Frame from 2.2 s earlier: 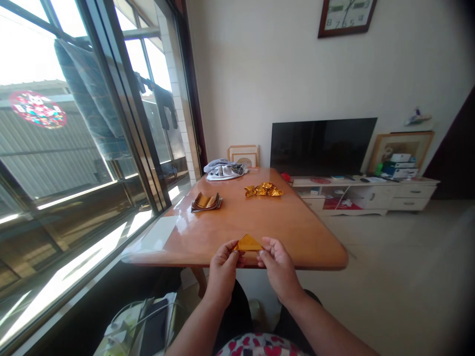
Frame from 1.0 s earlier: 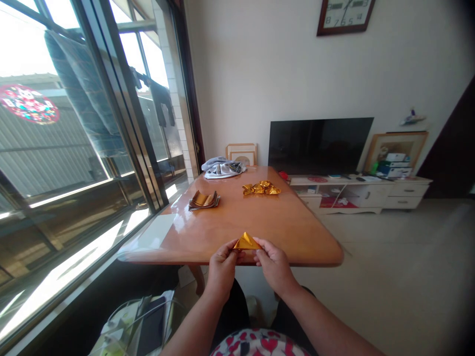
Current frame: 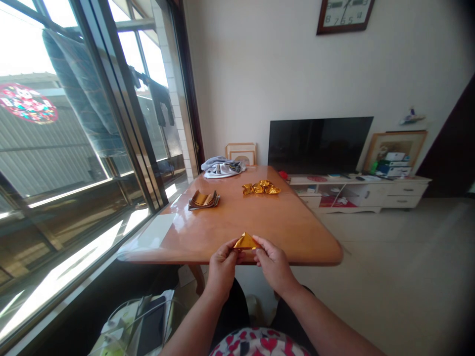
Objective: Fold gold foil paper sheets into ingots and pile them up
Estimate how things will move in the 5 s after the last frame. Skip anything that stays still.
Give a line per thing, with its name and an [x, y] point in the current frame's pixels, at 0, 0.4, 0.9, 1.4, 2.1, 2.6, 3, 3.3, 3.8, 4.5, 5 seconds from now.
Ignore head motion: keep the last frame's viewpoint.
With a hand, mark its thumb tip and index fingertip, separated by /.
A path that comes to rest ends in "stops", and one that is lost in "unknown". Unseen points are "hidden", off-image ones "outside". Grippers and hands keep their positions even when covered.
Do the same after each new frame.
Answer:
folded gold foil ingot: [246, 242] [247, 244] [247, 245] [246, 246] [247, 248] [248, 245] [247, 245] [247, 245] [245, 246] [246, 254] [248, 253]
left hand: [241, 249]/[240, 239] [243, 251]/[243, 240] [243, 257]/[246, 240] [243, 258]/[245, 240] [244, 259]/[249, 250] [244, 260]/[252, 249] [241, 255]/[243, 250] [241, 254]/[243, 250] [239, 254]/[241, 250] [241, 260]/[242, 258] [243, 256]/[243, 245]
right hand: [257, 249]/[253, 236] [258, 250]/[254, 238] [257, 250]/[251, 240] [257, 252]/[252, 240] [259, 251]/[251, 246] [260, 251]/[251, 245] [260, 248]/[259, 252] [262, 249]/[255, 246] [258, 245]/[253, 249] [260, 250]/[255, 245] [261, 243]/[260, 246]

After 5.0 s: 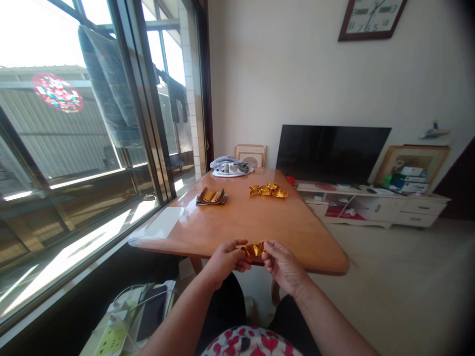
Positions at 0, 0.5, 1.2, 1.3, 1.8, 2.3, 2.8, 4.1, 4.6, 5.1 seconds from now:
folded gold foil ingot: [254, 251] [257, 246] [256, 247] [256, 247] [257, 244] [256, 239] [257, 239] [250, 247] [253, 248] [255, 246]
left hand: [249, 254]/[249, 244] [246, 245]/[253, 243] [246, 245]/[252, 245] [246, 244]/[249, 248] [241, 238]/[246, 248] [246, 245]/[247, 241] [245, 241]/[247, 238] [239, 246]/[240, 247] [241, 247]/[243, 249] [241, 248]/[244, 250]
right hand: [267, 243]/[265, 246] [270, 241]/[269, 244] [269, 242]/[267, 246] [269, 242]/[268, 246] [273, 238]/[267, 245] [270, 242]/[266, 243] [271, 240]/[267, 242] [260, 252]/[256, 240] [267, 250]/[264, 253] [270, 247]/[269, 253]

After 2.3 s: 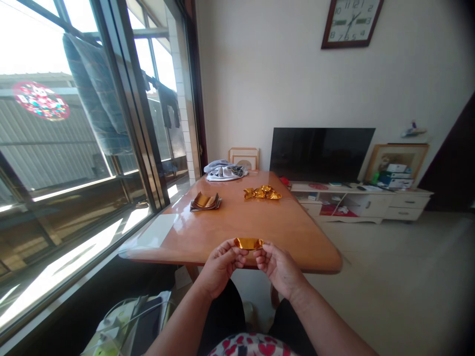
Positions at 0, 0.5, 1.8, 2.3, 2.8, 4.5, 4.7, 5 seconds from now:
folded gold foil ingot: [249, 243] [251, 243] [245, 252] [247, 253] [249, 251] [250, 215] [252, 212] [264, 204]
left hand: [240, 250]/[242, 245] [239, 246]/[241, 242] [234, 251]/[234, 252] [235, 252]/[237, 254] [236, 253]/[239, 255] [230, 200]/[231, 206] stops
right hand: [264, 246]/[260, 247] [265, 243]/[261, 245] [255, 256]/[251, 244] [262, 254]/[259, 257] [264, 250]/[264, 256] [258, 214]/[260, 218] [260, 211]/[262, 215] [271, 202]/[272, 206]

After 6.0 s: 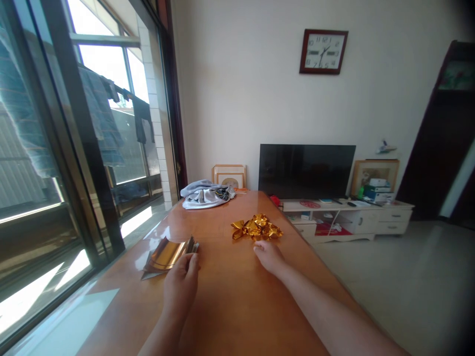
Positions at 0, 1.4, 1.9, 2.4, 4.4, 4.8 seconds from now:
flat gold foil sheet: [168, 254] [177, 248] [178, 246] [178, 243] [248, 271] [248, 271]
left hand: [199, 256]/[199, 261] [193, 247]/[189, 256] [191, 249]/[189, 256] [188, 250]/[186, 255] [252, 238]/[252, 238] [252, 240]/[251, 235]
right hand: [256, 249]/[256, 253] [255, 305]/[259, 310] [256, 306]/[260, 310] [256, 306]/[260, 310] [283, 249]/[280, 241] [277, 247]/[275, 239]

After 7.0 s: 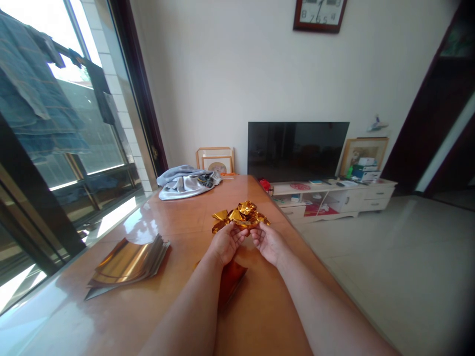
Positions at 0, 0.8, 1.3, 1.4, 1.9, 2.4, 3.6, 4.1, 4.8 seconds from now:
left hand: [235, 223]/[240, 223] [237, 222]/[242, 222] [237, 222]/[243, 223] [238, 222]/[243, 223] [238, 222]/[242, 223] [236, 220]/[244, 224] [249, 231]/[244, 220] stops

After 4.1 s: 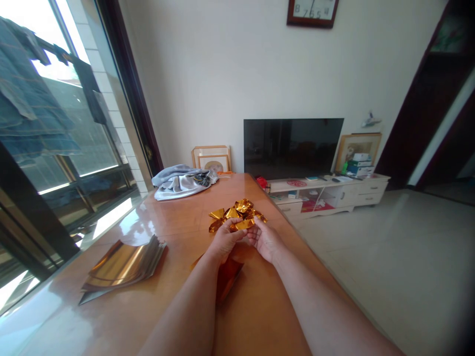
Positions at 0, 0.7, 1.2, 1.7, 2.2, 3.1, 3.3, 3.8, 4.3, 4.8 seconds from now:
left hand: [248, 232]/[242, 221] [247, 232]/[242, 223] [247, 232]/[242, 223] [247, 232]/[241, 221] [246, 231]/[241, 224] [235, 223]/[241, 223] [235, 221]/[242, 222] [235, 220]/[241, 221] [237, 221]/[240, 224] [231, 215]/[242, 221]

